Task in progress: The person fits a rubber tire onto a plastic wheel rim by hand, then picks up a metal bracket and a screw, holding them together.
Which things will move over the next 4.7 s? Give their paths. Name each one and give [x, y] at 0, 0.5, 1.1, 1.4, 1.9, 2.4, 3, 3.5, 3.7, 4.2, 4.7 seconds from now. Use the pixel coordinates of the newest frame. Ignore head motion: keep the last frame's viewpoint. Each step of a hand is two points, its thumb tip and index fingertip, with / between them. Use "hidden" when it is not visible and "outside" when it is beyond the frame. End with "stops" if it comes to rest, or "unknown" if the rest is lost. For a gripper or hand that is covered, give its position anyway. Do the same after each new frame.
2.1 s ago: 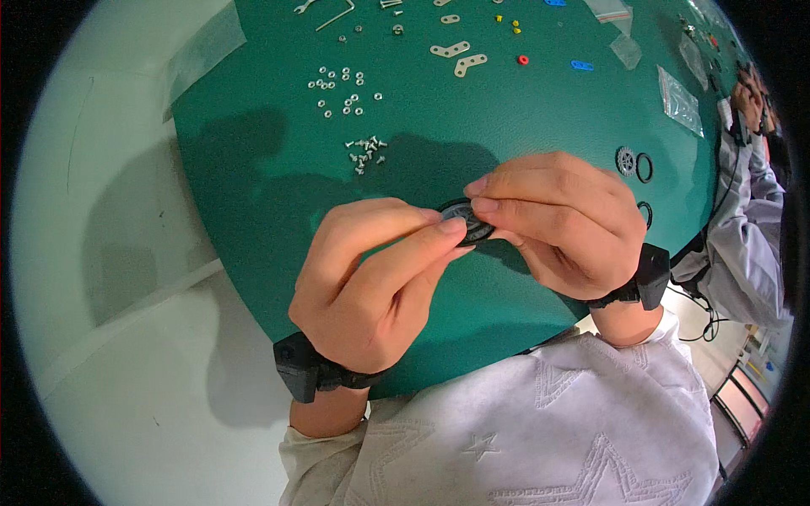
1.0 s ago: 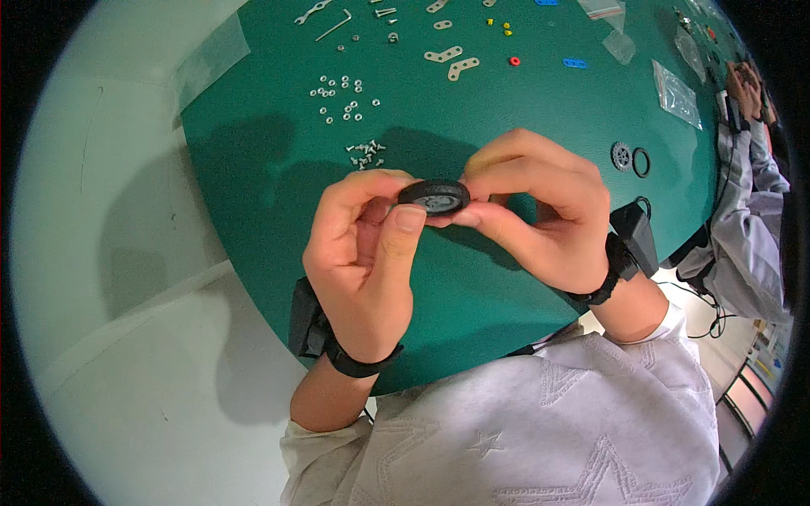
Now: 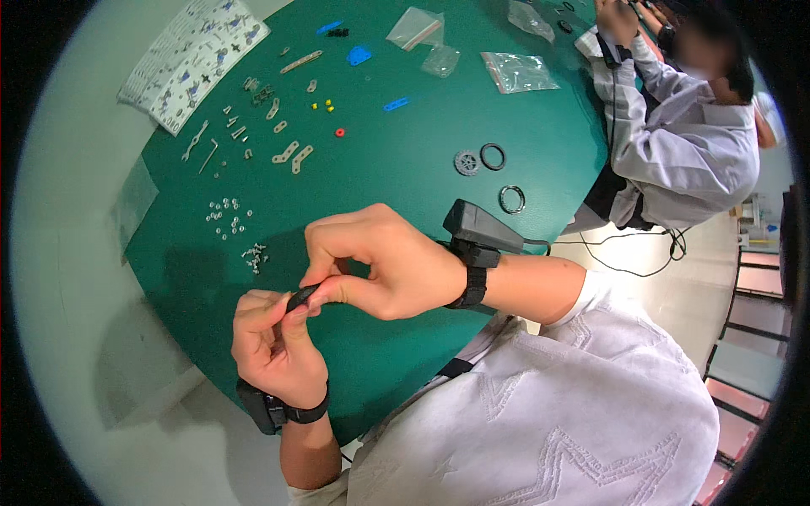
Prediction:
gray wheel with black tire: [301, 299] [460, 97] stops
gray plastic wheel rim: [467, 163] [467, 163] [467, 163] [467, 163] [465, 162] [463, 161] [364, 315] [362, 321] stops
black tire ring: [492, 157] [492, 157] [500, 153] [398, 322] [361, 280] [342, 280] [345, 308] [341, 317] stops
left hand: [300, 302]/[289, 304] [336, 288]/[342, 300] [345, 292]/[352, 305] [364, 292]/[381, 252] [337, 275]/[349, 283] [309, 290]/[333, 234] [323, 343]/[343, 253] [324, 358]/[336, 282] [323, 359]/[335, 288] unknown
right hand: [319, 299]/[321, 285] [461, 89]/[456, 77] [508, 169]/[500, 139] [418, 327]/[388, 312] [431, 229]/[418, 186] [472, 176]/[455, 141] [366, 346]/[361, 320] [365, 352]/[367, 329] stops

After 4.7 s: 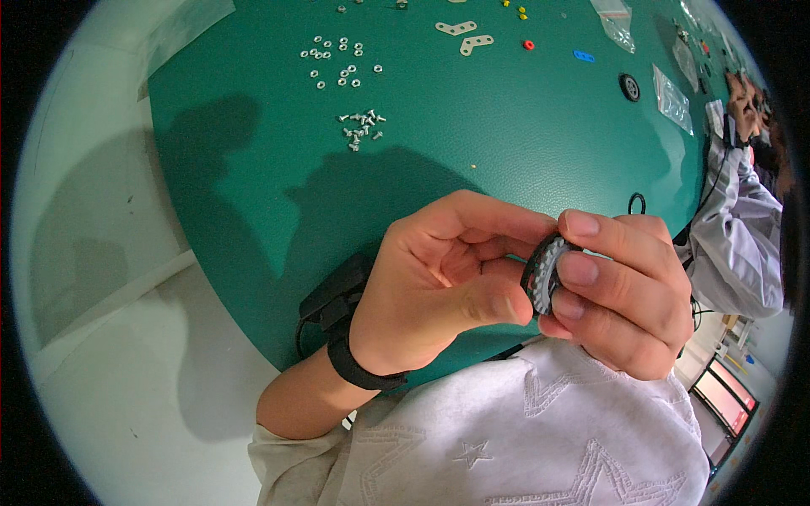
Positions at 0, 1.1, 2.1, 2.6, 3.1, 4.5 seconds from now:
gray plastic wheel rim: [551, 276] [561, 271] [545, 276] [551, 255] [531, 240] [520, 220]
black tire ring: [543, 272] [543, 270] [538, 272] [552, 250] [530, 234] [520, 216]
left hand: [515, 311]/[531, 212] [519, 303]/[524, 214] [516, 334]/[518, 242] [520, 271]/[534, 231] [499, 246]/[499, 219] [497, 227]/[487, 220]
right hand: [537, 320]/[574, 298] [556, 346]/[590, 286] [535, 345]/[568, 316] [544, 295]/[582, 280] [530, 260]/[567, 226] [533, 223]/[534, 203]

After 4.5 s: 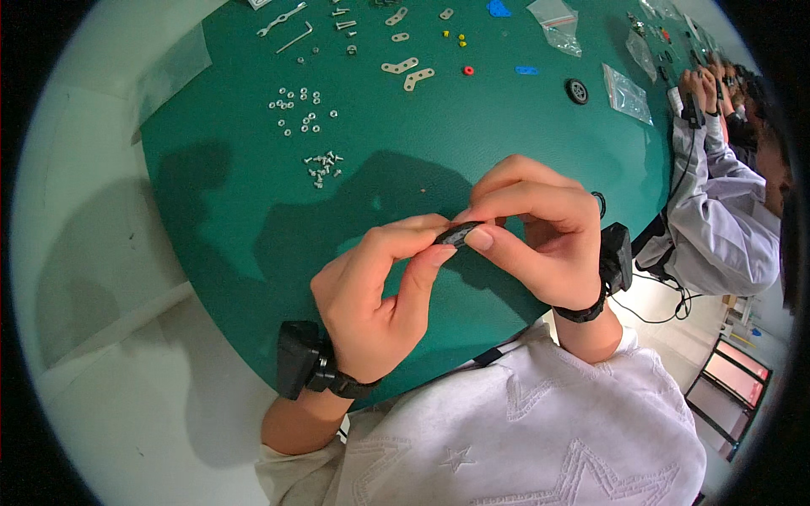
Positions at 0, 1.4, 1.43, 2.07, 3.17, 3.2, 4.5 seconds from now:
gray plastic wheel rim: [461, 235] [395, 149] [396, 150] [382, 150] [411, 193] [408, 190] [391, 178]
black tire ring: [459, 231] [394, 146] [394, 148] [380, 147] [410, 189] [407, 188] [389, 176]
black tire ring: [596, 205] hidden hidden hidden hidden hidden [410, 157]
left hand: [441, 243]/[430, 238] [380, 168]/[373, 147] [380, 169]/[373, 147] [367, 155]/[361, 145] [392, 183]/[390, 169] [394, 180]/[392, 165] [401, 173]/[422, 148]
right hand: [472, 236]/[470, 219] [416, 149]/[408, 142] [416, 150]/[409, 144] [408, 164]/[403, 151] [434, 194]/[434, 181] [435, 191]/[434, 178] [427, 181]/[408, 174]

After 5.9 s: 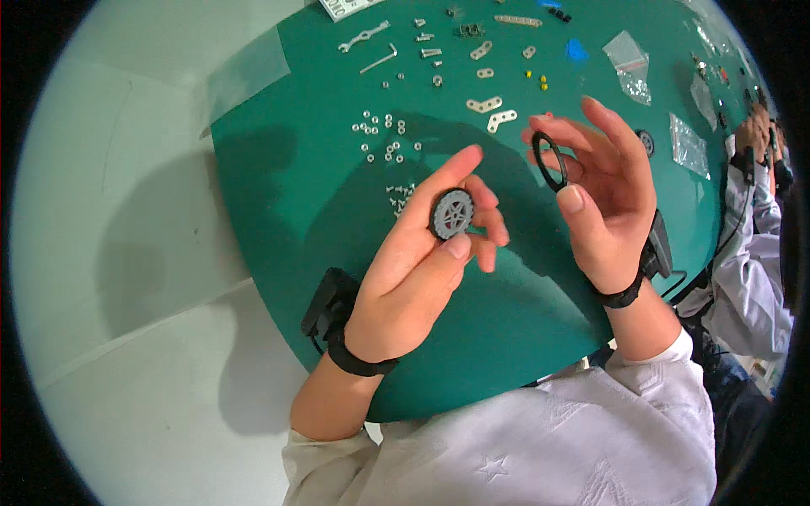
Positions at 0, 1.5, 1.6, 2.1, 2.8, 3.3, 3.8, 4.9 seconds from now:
gray plastic wheel rim: [453, 214] [487, 255] [488, 254] [502, 267] [480, 242] [478, 231] [481, 225] [485, 231]
black tire ring: [449, 213] [480, 256] [483, 254] [493, 267] [473, 242] [473, 232] [475, 226] [480, 232]
black tire ring: [549, 162] [510, 255] [509, 253] [513, 265] [527, 197] [517, 191] [504, 208] [506, 212]
left hand: [466, 241]/[470, 151] [495, 301]/[481, 202] [500, 302]/[480, 202] [502, 316]/[477, 214] [462, 265]/[463, 185] [458, 249]/[462, 185] [460, 242]/[461, 184] [466, 250]/[468, 181]
right hand: [563, 195]/[587, 90] [518, 308]/[532, 261] [519, 304]/[534, 260] [525, 320]/[532, 256] [576, 214]/[530, 117] [566, 196]/[526, 119] [549, 229]/[521, 131] [557, 225]/[517, 129]

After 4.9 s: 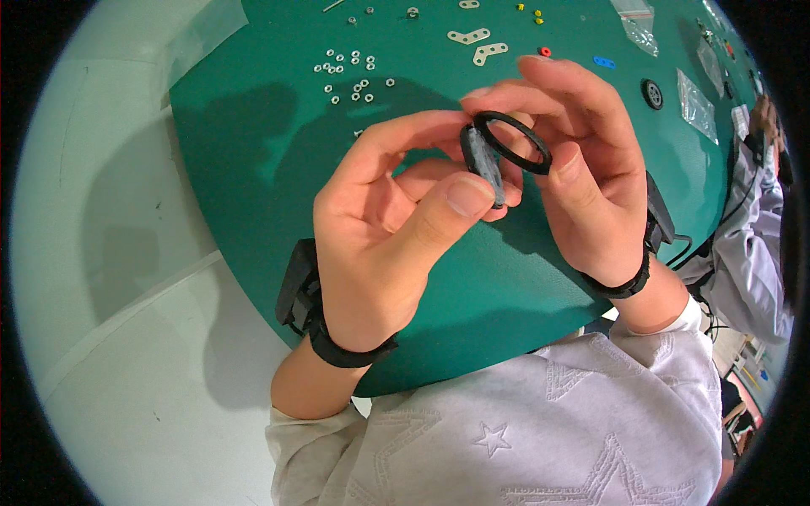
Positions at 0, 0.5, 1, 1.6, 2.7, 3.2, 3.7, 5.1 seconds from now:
gray plastic wheel rim: [485, 166] [495, 175] [505, 181] [509, 188] [499, 172] [495, 171] [498, 171] [480, 163]
black tire ring: [478, 167] [487, 177] [498, 181] [504, 188] [489, 176] [486, 175] [487, 175] [482, 169]
black tire ring: [513, 142] [509, 169] [543, 166] [550, 169] [502, 172] [496, 171] [502, 171] [480, 159]
left hand: [462, 187]/[461, 109] [464, 213]/[462, 121] [477, 224]/[466, 106] [483, 221]/[477, 103] [460, 197]/[463, 112] [456, 201]/[467, 123] [463, 204]/[466, 117] [450, 178]/[463, 133]
right hand: [580, 158]/[522, 45] [555, 234]/[547, 102] [602, 217]/[581, 77] [622, 224]/[592, 55] [507, 238]/[540, 135] [501, 227]/[536, 131] [504, 239]/[558, 127] [514, 173]/[516, 130]

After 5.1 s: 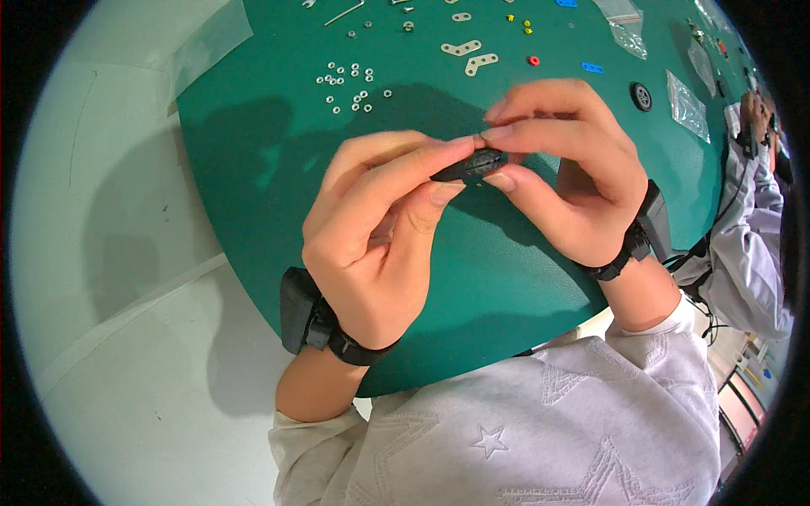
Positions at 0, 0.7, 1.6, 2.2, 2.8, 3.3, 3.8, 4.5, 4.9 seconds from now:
gray plastic wheel rim: [470, 164] hidden hidden hidden hidden hidden hidden hidden [482, 175]
black tire ring: [471, 170] [470, 175] [476, 167] [470, 189] [462, 163] [460, 183] [472, 171] [480, 183] [482, 184]
black tire ring: [470, 161] [468, 168] [475, 160] [469, 182] [463, 156] [459, 176] [470, 165] [479, 177] [482, 177]
left hand: [442, 178]/[452, 136] [446, 181]/[439, 162] [458, 185]/[448, 160] [458, 195]/[442, 177] [445, 177]/[435, 153] [444, 187]/[426, 175] [457, 183]/[447, 162] [454, 186]/[448, 169] [455, 187]/[451, 156]
right hand: [502, 173]/[501, 132] [488, 173]/[491, 151] [498, 168]/[497, 154] [491, 182]/[490, 165] [490, 171]/[491, 147] [484, 187]/[484, 158] [492, 169]/[492, 147] [497, 180]/[500, 162] [500, 193]/[503, 155]

